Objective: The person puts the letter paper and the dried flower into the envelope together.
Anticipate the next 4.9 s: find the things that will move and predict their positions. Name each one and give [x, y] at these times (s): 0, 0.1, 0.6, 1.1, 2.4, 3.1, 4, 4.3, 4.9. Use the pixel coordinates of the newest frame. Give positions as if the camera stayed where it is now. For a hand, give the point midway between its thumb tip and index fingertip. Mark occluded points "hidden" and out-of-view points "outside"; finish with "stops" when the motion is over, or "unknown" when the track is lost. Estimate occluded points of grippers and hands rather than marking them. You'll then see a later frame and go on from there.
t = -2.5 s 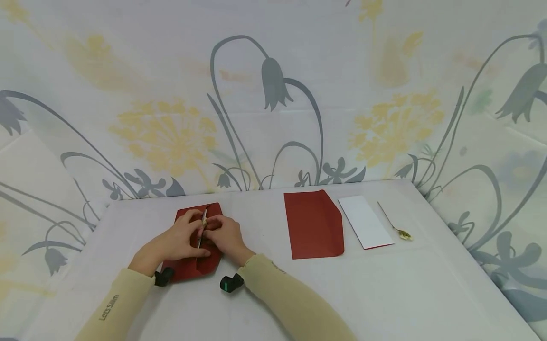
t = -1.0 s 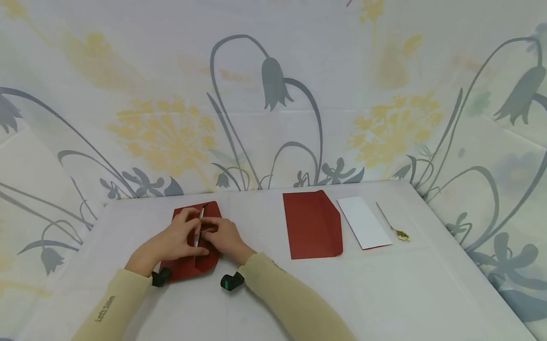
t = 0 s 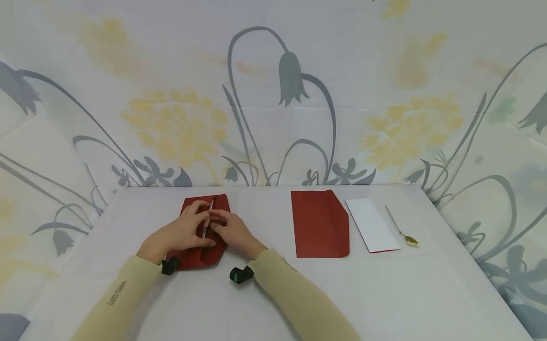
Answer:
left hand: [212, 235] [213, 235] [214, 234] [214, 235] [218, 238] [217, 238] [218, 237] [218, 237] [250, 226]
right hand: [212, 217] [213, 217] [217, 217] [212, 219] [236, 218] [288, 213] [326, 216] stops

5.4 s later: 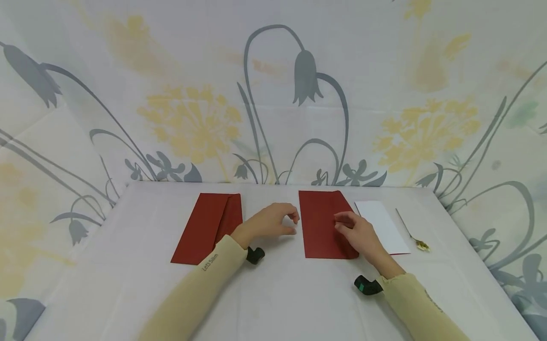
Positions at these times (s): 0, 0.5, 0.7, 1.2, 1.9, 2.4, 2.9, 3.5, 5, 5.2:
left hand: [297, 227] [319, 222] [321, 223] [323, 223] [323, 225] [322, 223] [322, 224] [325, 222] [339, 221] [338, 222]

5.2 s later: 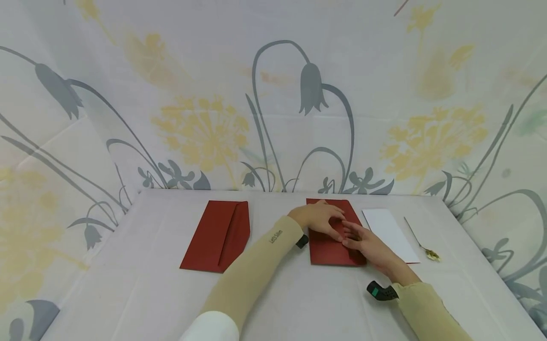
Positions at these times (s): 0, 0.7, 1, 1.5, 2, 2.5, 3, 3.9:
right hand: [343, 229] [343, 229] [343, 229] [348, 230] [366, 229] [395, 230] [409, 231] [398, 237]

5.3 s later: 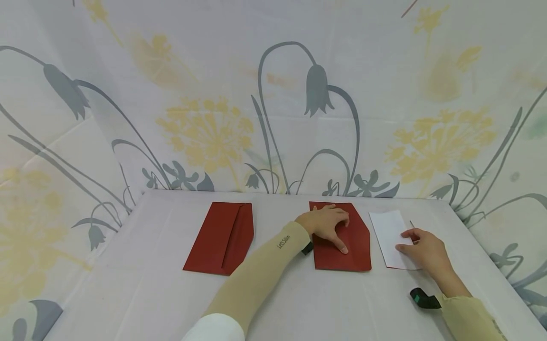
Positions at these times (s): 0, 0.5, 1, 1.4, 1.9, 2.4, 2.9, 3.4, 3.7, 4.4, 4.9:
white folded letter paper: [395, 239] [396, 240] [398, 242] [398, 241] [400, 242] [401, 243] [404, 237] [402, 227] [393, 224] [371, 232] [365, 237]
right hand: [403, 241] [408, 238] [408, 238] [410, 238] [411, 239] [412, 237] [415, 233] [414, 224] [405, 221] [384, 229] [374, 234]

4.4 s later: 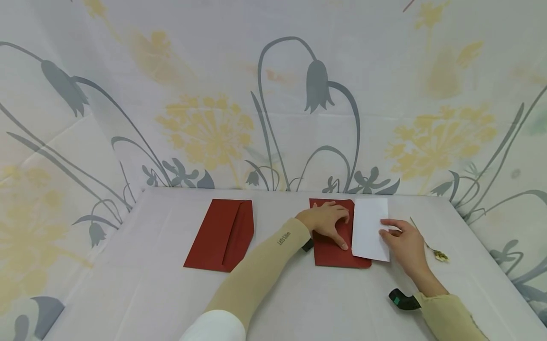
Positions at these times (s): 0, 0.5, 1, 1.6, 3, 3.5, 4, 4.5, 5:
white folded letter paper: [371, 229] [365, 234] [364, 236] [361, 237] [355, 236] stops
right hand: [384, 226] [374, 231] [370, 234] [364, 234] [358, 231] [359, 230] [353, 226] stops

